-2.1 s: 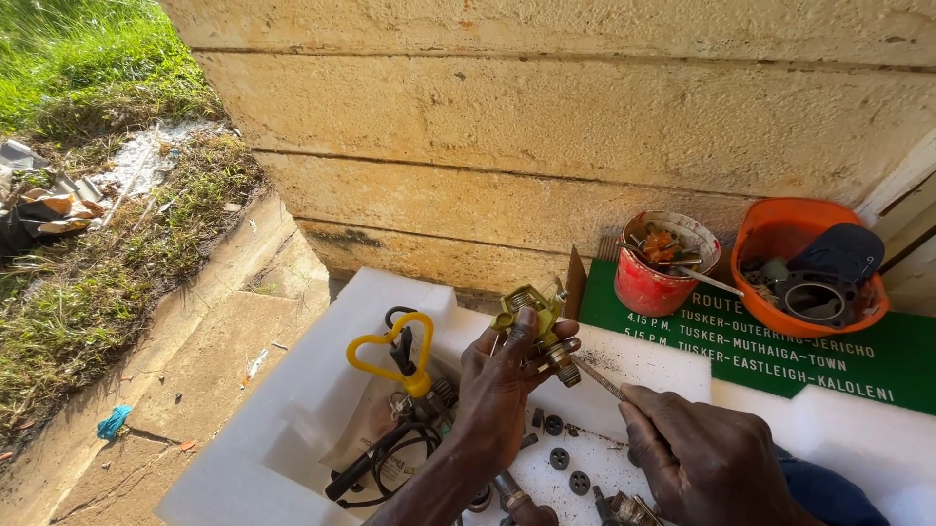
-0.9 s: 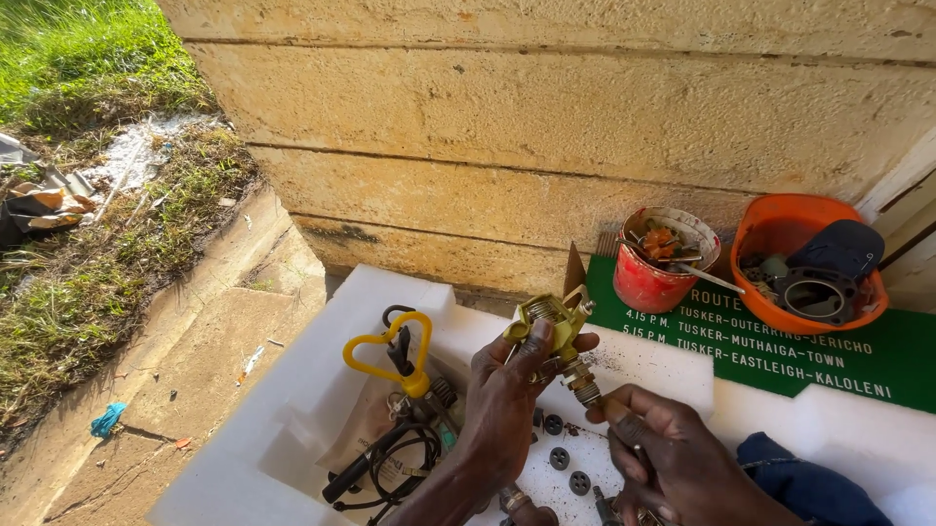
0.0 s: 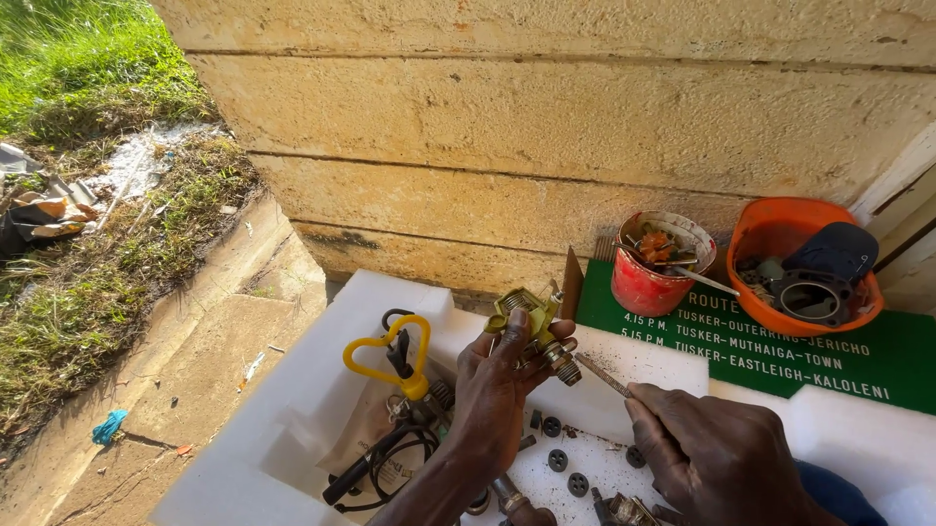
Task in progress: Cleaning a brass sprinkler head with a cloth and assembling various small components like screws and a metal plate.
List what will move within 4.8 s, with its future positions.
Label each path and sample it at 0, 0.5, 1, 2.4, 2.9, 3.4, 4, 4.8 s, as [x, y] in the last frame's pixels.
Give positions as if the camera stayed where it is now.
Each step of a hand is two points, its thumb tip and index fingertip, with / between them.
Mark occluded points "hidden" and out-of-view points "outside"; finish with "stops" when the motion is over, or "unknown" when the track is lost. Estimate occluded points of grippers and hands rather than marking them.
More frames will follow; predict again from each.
brass impact sprinkler head: [535, 327] [546, 336] [551, 338] [551, 337] [531, 328] [543, 333] stops
thin metal file: [607, 378] [614, 380] [585, 412] [583, 412] [616, 381] [615, 377] [586, 409] [614, 376]
left hand: [522, 314]/[554, 323] [536, 317]/[563, 335] [528, 317]/[574, 324] [535, 321]/[575, 334] [521, 316]/[548, 322] [531, 317]/[563, 326] stops
right hand: [630, 420]/[629, 384] [630, 406]/[627, 390] [607, 426]/[589, 455] [607, 422]/[584, 436] [648, 412]/[635, 396] [629, 401]/[629, 386] [607, 419]/[585, 437] [628, 403]/[624, 383]

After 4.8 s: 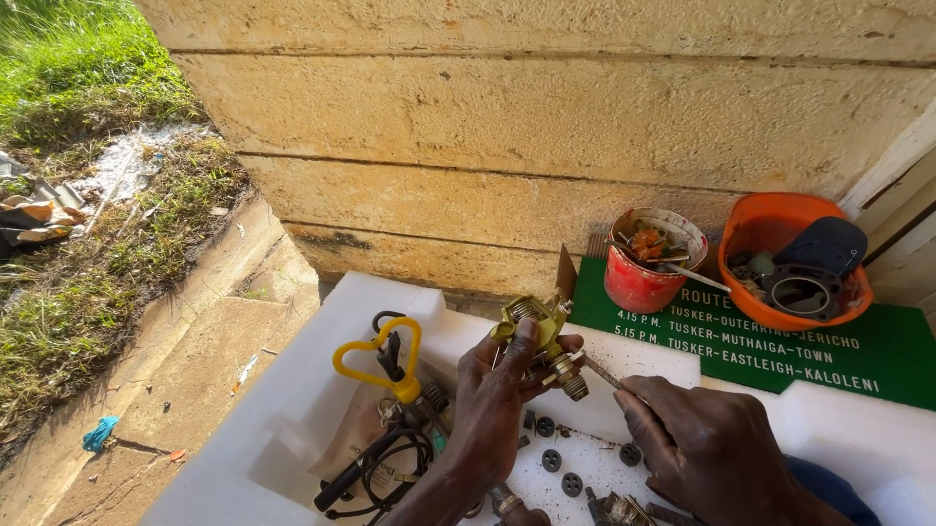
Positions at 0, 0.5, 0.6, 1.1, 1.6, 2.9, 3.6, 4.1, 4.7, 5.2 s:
brass impact sprinkler head: [540, 335] [553, 343] [556, 341] [534, 332] [540, 336] [579, 363] [563, 355] [556, 343] stops
thin metal file: [607, 377] [582, 413] [585, 413] [618, 381] [602, 386] [687, 329] [618, 395] [590, 406] [625, 367] [607, 395]
left hand: [531, 323]/[559, 332] [533, 324]/[580, 343] [536, 323]/[580, 339] [523, 319]/[553, 330] [529, 324]/[553, 334] [598, 410]/[605, 359] [591, 391]/[590, 387] [572, 376]/[534, 293] [548, 368]/[496, 282] [541, 374]/[500, 280]
right hand: [621, 404]/[617, 384] [605, 428]/[581, 443] [607, 426]/[589, 449] [647, 415]/[639, 395] [620, 412]/[619, 408] [681, 348]/[679, 365] [632, 424]/[617, 385] [599, 435]/[599, 407] [622, 399]/[613, 407] [604, 420]/[596, 420]

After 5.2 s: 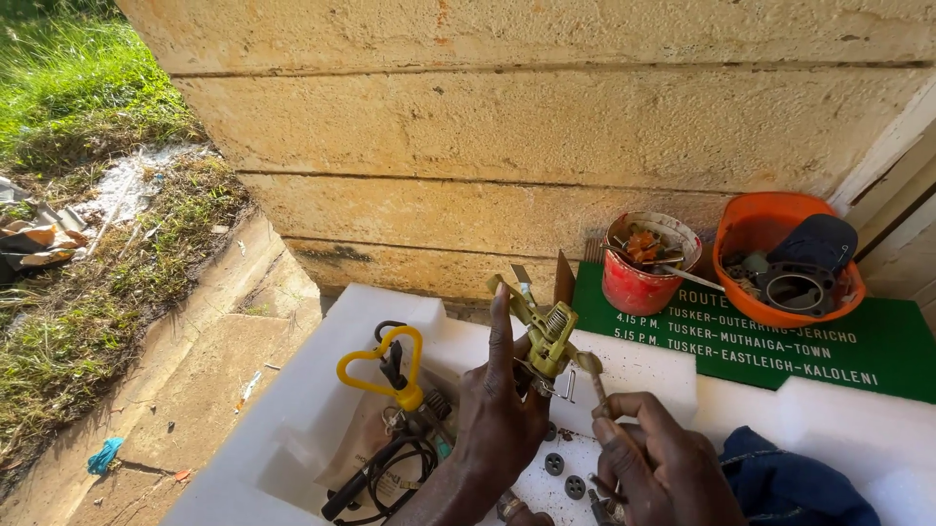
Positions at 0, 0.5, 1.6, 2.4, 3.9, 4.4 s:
brass impact sprinkler head: [547, 343] [540, 340] [556, 348] [579, 375] [541, 343] [595, 348]
thin metal file: [603, 399] [613, 384] [684, 348] [646, 366] outside outside
left hand: [537, 380]/[493, 290] [531, 382]/[461, 293] [576, 385]/[584, 368] [591, 426]/[608, 395] [557, 381]/[532, 371] [577, 397]/[581, 399]
right hand: [600, 424]/[593, 425] [611, 405]/[599, 425] [661, 374]/[652, 359] [636, 373]/[642, 411] outside unknown

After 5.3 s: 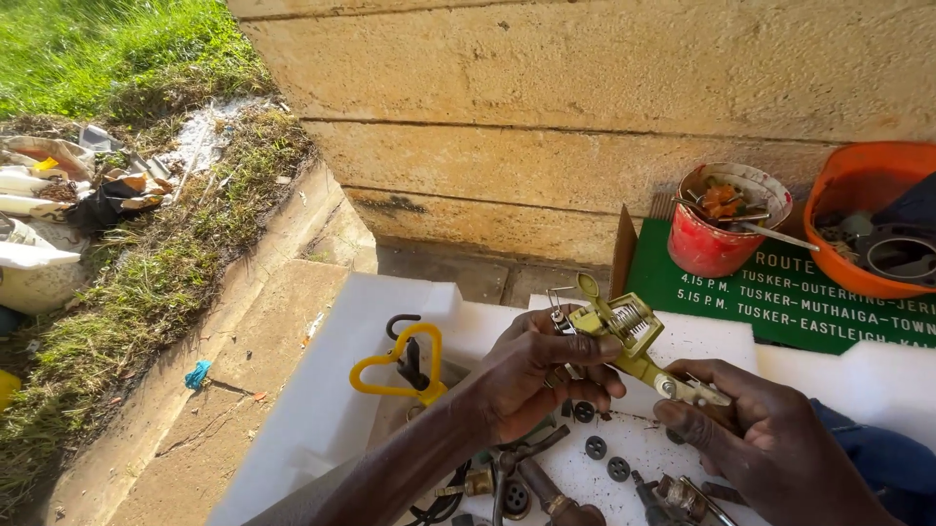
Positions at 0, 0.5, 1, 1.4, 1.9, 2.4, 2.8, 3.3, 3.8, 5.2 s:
brass impact sprinkler head: [629, 343] [667, 368] [692, 423] [680, 436] [669, 433] [665, 443] [672, 446] [666, 442] [667, 437] [669, 401]
left hand: [616, 356]/[558, 334] [656, 370]/[668, 365] [670, 417]/[663, 415] [669, 422]/[642, 449] [659, 406]/[648, 446] [658, 417]/[638, 425] [660, 423]/[638, 446] [648, 412]/[639, 423] [651, 410]/[637, 441] [665, 387]/[671, 420]
right hand: [663, 416]/[656, 380] [731, 417]/[703, 379] [721, 382]/[700, 410] [694, 405]/[686, 432] [686, 413]/[672, 422] [689, 393]/[715, 453] [685, 402]/[714, 453] [689, 391]/[717, 439] [683, 392]/[722, 442] [725, 349]/[701, 400]

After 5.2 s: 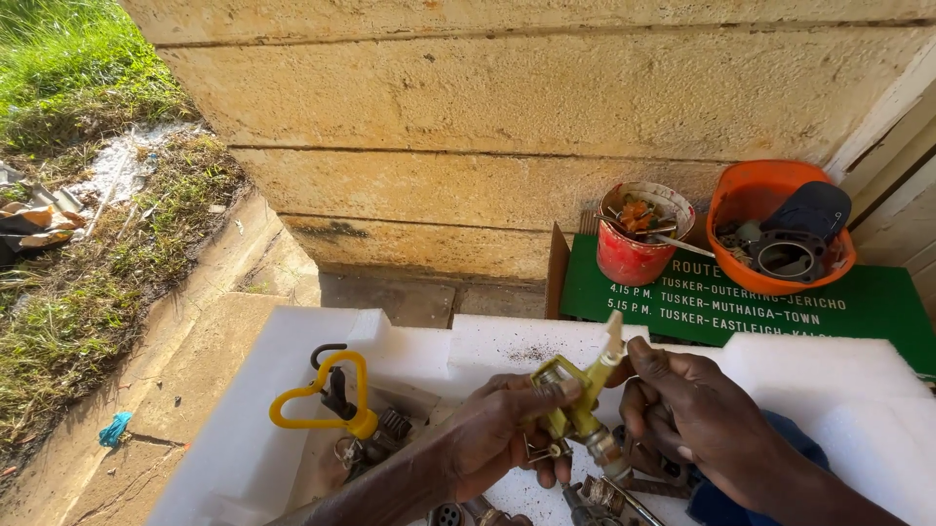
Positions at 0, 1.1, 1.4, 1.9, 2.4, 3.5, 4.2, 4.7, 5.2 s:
brass impact sprinkler head: [582, 399] [527, 372] [495, 356] [528, 383] [545, 372] [661, 181] [663, 207] stops
left hand: [577, 386]/[586, 417] [526, 347]/[555, 370] [514, 339]/[540, 353] [549, 363]/[554, 386] [559, 401]/[555, 414] [551, 366]/[545, 347] [550, 353]/[545, 343] [512, 390]/[490, 406] [472, 426]/[463, 423]
right hand: [631, 346]/[615, 396] [604, 372]/[592, 431] [626, 357]/[627, 421] [547, 447]/[537, 420] [609, 383]/[597, 353] [699, 173]/[720, 189] [717, 196]/[717, 210] [569, 281]/[547, 317] outside/[527, 513]

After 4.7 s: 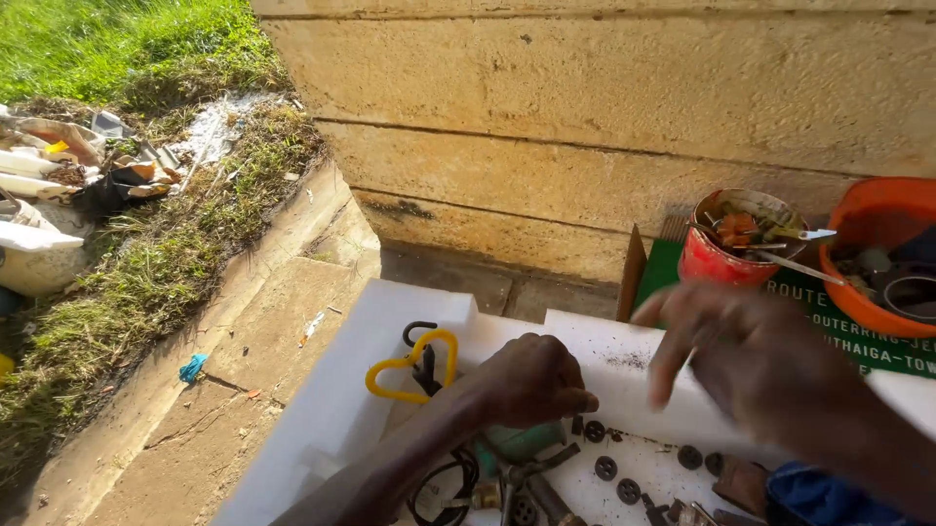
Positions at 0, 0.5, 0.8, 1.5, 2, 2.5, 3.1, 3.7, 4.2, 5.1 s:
rusty pipe with elbow and brass fitting: [554, 506] [558, 521] [599, 472] [621, 430] [644, 446] [625, 452] [627, 494] [624, 518] outside outside
grey sprinkler with round disc: [658, 514] [658, 514] [658, 514] [658, 514] outside outside outside outside outside [608, 472]
left hand: [593, 400]/[567, 413] [540, 428]/[532, 424] [556, 431]/[533, 419] [628, 455]/[620, 451] [619, 470]/[621, 468] [594, 467]/[610, 457] [586, 516]/[595, 509] [610, 516]/[618, 502] [608, 506]/[619, 503] [595, 457]/[606, 467]
right hand: [682, 295]/[646, 330] outside/[584, 525] [600, 502]/[617, 509] [671, 483]/outside outside [709, 481]/[738, 499] outside outside [691, 514]/[658, 505] [664, 474]/[637, 478]

